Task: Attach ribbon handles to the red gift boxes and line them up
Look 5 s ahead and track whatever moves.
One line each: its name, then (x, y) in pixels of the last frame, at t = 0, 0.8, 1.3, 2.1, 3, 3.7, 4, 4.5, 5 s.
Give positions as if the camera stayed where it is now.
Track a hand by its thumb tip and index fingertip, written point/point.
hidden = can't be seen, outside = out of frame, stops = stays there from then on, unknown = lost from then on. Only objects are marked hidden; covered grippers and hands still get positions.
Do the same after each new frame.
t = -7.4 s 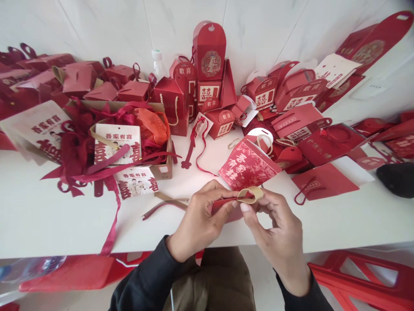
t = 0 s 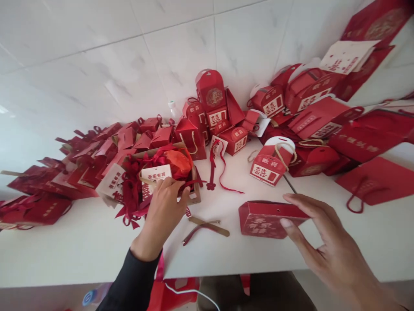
red patterned gift box with gold characters: (270, 219) (277, 217) (275, 221) (279, 219) (293, 239) (300, 232) stops
dark red strap handle: hidden hidden (156, 167) (289, 236) (357, 205) (398, 246) (364, 235) (357, 242) (388, 278)
right hand: (289, 219)/(283, 198) (299, 218)/(292, 204) (308, 222)/(298, 206) (311, 245)/(306, 245) (359, 227)/(339, 229) (332, 239)/(322, 243) (319, 245)/(310, 250) (325, 259)/(318, 257) (321, 266)/(322, 272)

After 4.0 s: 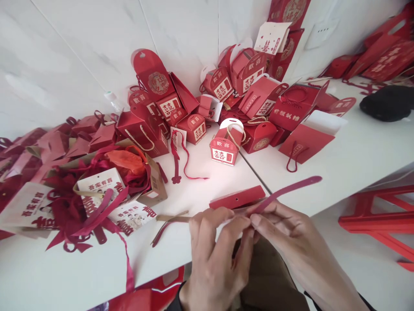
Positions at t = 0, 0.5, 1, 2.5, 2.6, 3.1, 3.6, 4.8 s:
dark red strap handle: (279, 193) (273, 200) (292, 222) (267, 221) (260, 221) (259, 226) (263, 221) (285, 216)
left hand: (242, 231)/(248, 223) (237, 238)/(247, 230) (238, 252)/(252, 251) (240, 249)/(237, 254) (237, 248)/(235, 254) (239, 254)/(239, 262) (236, 245)/(234, 252) (220, 210)/(229, 191)
right hand: (250, 211)/(247, 218) (253, 222)/(249, 222) (250, 230)/(252, 234) (243, 244)/(243, 251) (240, 243)/(239, 251) (244, 258)/(243, 268) (235, 249)/(234, 249) (254, 220)/(248, 219)

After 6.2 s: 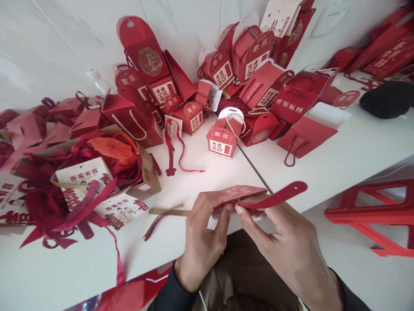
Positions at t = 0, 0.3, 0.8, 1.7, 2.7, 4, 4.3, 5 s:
red patterned gift box with gold characters: (238, 199) (237, 198) (238, 199) (233, 199) (237, 206) (236, 204) (237, 207) (232, 207)
dark red strap handle: (272, 200) (269, 194) (277, 197) (287, 240) (261, 203) (266, 228) (270, 229) (268, 220)
left hand: (229, 205)/(238, 194) (228, 204)/(236, 194) (230, 208)/(238, 195) (238, 208)/(244, 197) (247, 226)/(248, 221) (243, 221)/(243, 215) (245, 226)/(247, 221) (249, 232)/(253, 223)
right hand: (248, 205)/(244, 208) (246, 205)/(241, 205) (247, 204)/(240, 201) (256, 205)/(246, 201) (270, 192)/(255, 191) (269, 220)/(261, 218) (276, 217)/(264, 218) (256, 211)/(248, 205)

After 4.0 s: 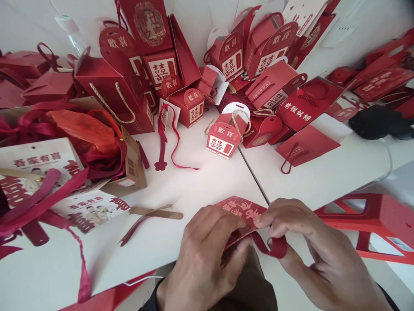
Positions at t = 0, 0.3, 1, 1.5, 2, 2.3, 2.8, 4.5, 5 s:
red patterned gift box with gold characters: (242, 216) (243, 219) (237, 221) (237, 223) (237, 223) (238, 222) (238, 222) (237, 222) (240, 232)
dark red strap handle: (277, 249) (283, 252) (282, 242) (280, 244) (278, 243) (276, 243) (279, 244) (279, 243) (269, 217)
left hand: (247, 236)/(248, 230) (249, 242)/(254, 238) (256, 253)/(262, 243) (256, 256)/(260, 244) (256, 256)/(256, 242) (257, 259)/(256, 244) (255, 257)/(252, 243) (255, 251)/(254, 242) (263, 257)/(253, 233)
right hand: (277, 237)/(273, 238) (287, 236)/(279, 239) (264, 226)/(258, 220) (254, 231)/(252, 232) (253, 223)/(255, 230) (251, 223)/(253, 232) (252, 227)/(255, 231) (258, 242)/(257, 244) unknown

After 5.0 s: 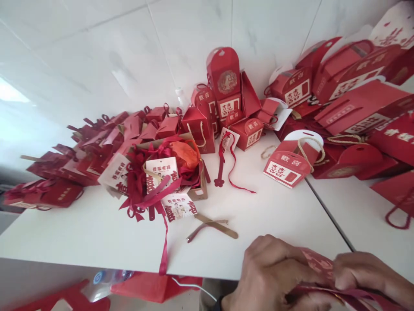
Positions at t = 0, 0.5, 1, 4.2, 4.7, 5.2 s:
red patterned gift box with gold characters: (317, 271) (316, 275) (296, 261) (94, 168) (98, 168) (98, 168)
dark red strap handle: (364, 270) (350, 244) (312, 202) hidden hidden hidden
left hand: outside/(337, 279) (311, 298)/(280, 235) (299, 306)/(261, 235) (80, 167)/(70, 167) (76, 177)/(75, 178) (175, 204)/(170, 188)

